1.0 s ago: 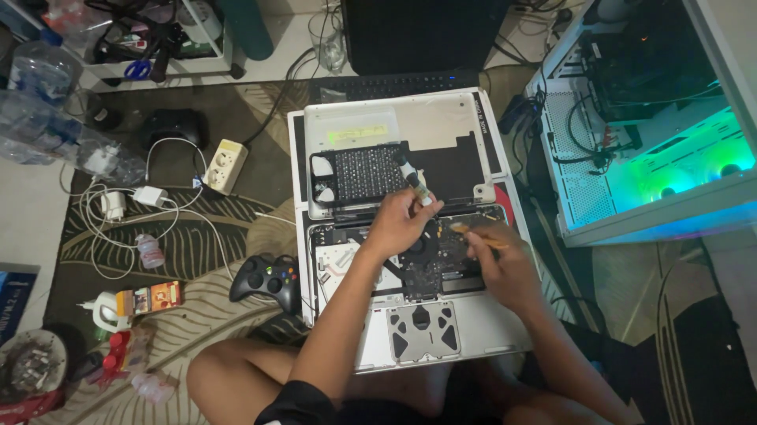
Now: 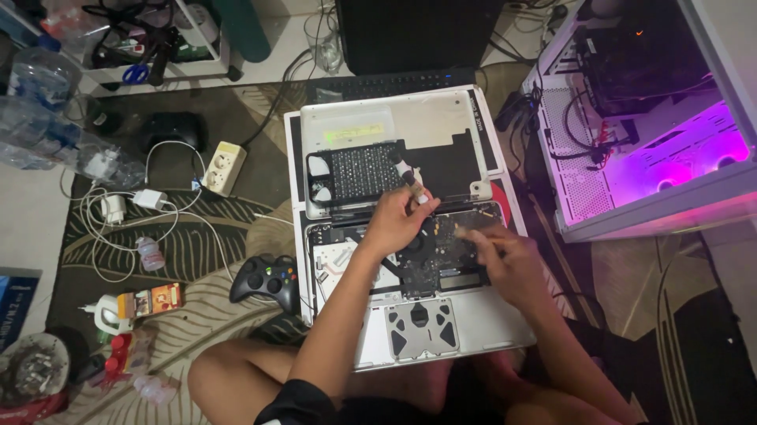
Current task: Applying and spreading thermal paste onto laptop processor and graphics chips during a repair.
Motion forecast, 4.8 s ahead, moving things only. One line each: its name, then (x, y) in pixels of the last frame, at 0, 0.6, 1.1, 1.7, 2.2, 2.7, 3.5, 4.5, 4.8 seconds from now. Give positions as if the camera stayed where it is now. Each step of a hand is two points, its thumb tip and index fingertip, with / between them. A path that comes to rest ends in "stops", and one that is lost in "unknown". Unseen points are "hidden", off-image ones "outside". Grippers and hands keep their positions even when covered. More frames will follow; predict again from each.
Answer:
small white tube with black cap: (410, 182) (410, 179) (409, 181) (409, 182) (410, 181) (415, 193) (422, 201) stops
left hand: (434, 207)/(428, 207) (433, 206)/(427, 208) (433, 204)/(426, 208) (434, 207)/(427, 206) (434, 208)/(428, 207) (439, 211)/(423, 222) (440, 220)/(433, 219) (439, 216)/(418, 230) (440, 217)/(417, 231)

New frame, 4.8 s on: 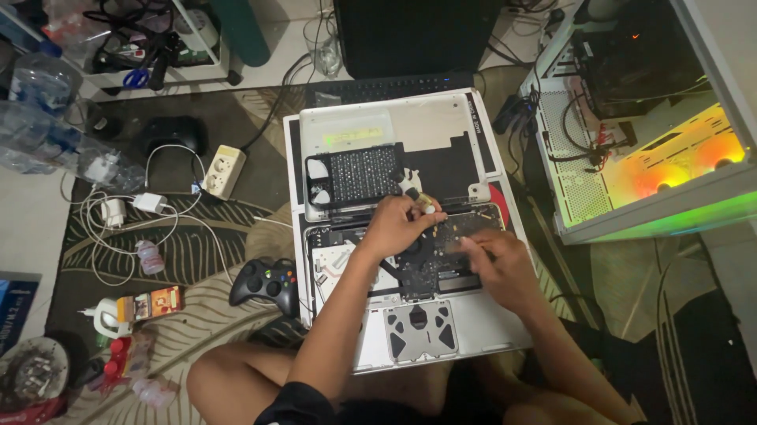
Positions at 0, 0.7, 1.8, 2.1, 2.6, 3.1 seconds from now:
small wooden-handled brush: (471, 247) (471, 242) (481, 234) (476, 240) (475, 251) (471, 243)
left hand: (439, 217)/(416, 230) (441, 218)/(430, 222) (435, 217)/(430, 220) (434, 217)/(432, 214) stops

